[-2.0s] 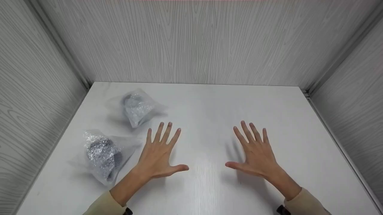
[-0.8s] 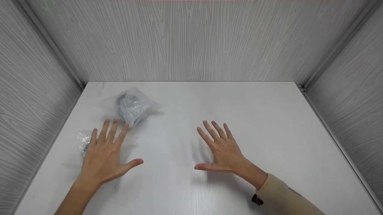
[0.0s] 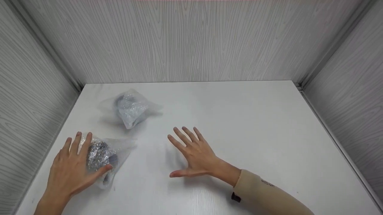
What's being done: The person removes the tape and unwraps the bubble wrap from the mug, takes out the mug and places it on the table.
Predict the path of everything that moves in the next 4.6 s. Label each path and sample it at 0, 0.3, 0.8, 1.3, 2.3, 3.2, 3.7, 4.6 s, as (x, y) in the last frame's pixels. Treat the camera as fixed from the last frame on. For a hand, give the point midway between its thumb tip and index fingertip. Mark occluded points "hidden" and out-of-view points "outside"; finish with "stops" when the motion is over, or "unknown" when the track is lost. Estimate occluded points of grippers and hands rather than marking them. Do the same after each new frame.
dark blue-gray mug: (101, 155) (101, 155) (102, 155) (105, 155) (117, 155) (126, 155) (131, 155) (139, 155)
bubble wrap sheet: (104, 158) (105, 158) (107, 158) (109, 158) (120, 158) (130, 157) (136, 157) (141, 159)
left hand: (100, 146) (99, 146) (102, 147) (105, 149) (118, 148) (129, 148) (134, 149) (140, 154)

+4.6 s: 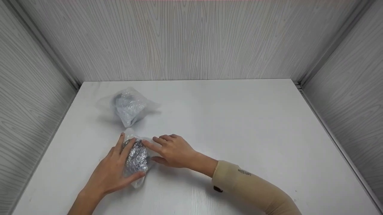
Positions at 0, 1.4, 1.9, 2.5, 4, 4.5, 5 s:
dark blue-gray mug: (137, 154) (149, 151) (154, 152) (160, 149) (174, 144) (178, 143) (178, 144)
bubble wrap sheet: (138, 158) (150, 155) (155, 155) (161, 153) (175, 147) (179, 146) (178, 147)
left hand: (138, 152) (151, 149) (156, 149) (162, 148) (175, 141) (179, 140) (175, 142)
right hand: (145, 148) (158, 144) (164, 142) (169, 139) (183, 133) (187, 131) (189, 135)

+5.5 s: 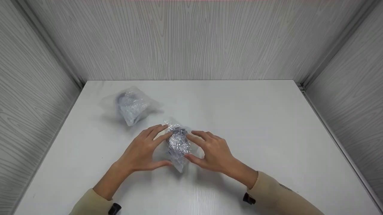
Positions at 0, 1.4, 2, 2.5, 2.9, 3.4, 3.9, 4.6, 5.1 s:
dark blue-gray mug: (179, 142) (180, 142) (183, 140) (186, 140) (187, 140) stops
bubble wrap sheet: (179, 145) (181, 144) (184, 143) (186, 143) (187, 142) stops
left hand: (170, 145) (171, 143) (175, 142) (178, 142) (179, 142) stops
right hand: (183, 142) (181, 147) (186, 145) (190, 143) (193, 142) (197, 140) (200, 138) (204, 135) (201, 138)

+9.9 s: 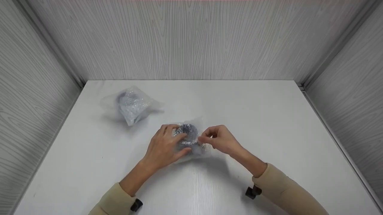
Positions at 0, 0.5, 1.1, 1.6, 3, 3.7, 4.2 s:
strip of clear tape: (202, 146) (203, 146) hidden hidden (209, 159) stops
left hand: (186, 139) (186, 138) (184, 135) (182, 134) (176, 124) (174, 116) (172, 110)

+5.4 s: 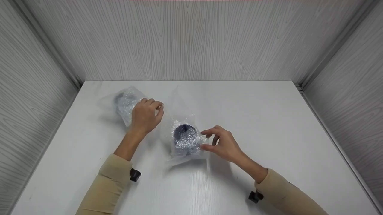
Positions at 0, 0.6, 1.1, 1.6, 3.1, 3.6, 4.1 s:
left hand: (159, 103) (161, 106) (167, 120) (170, 131) (175, 139) stops

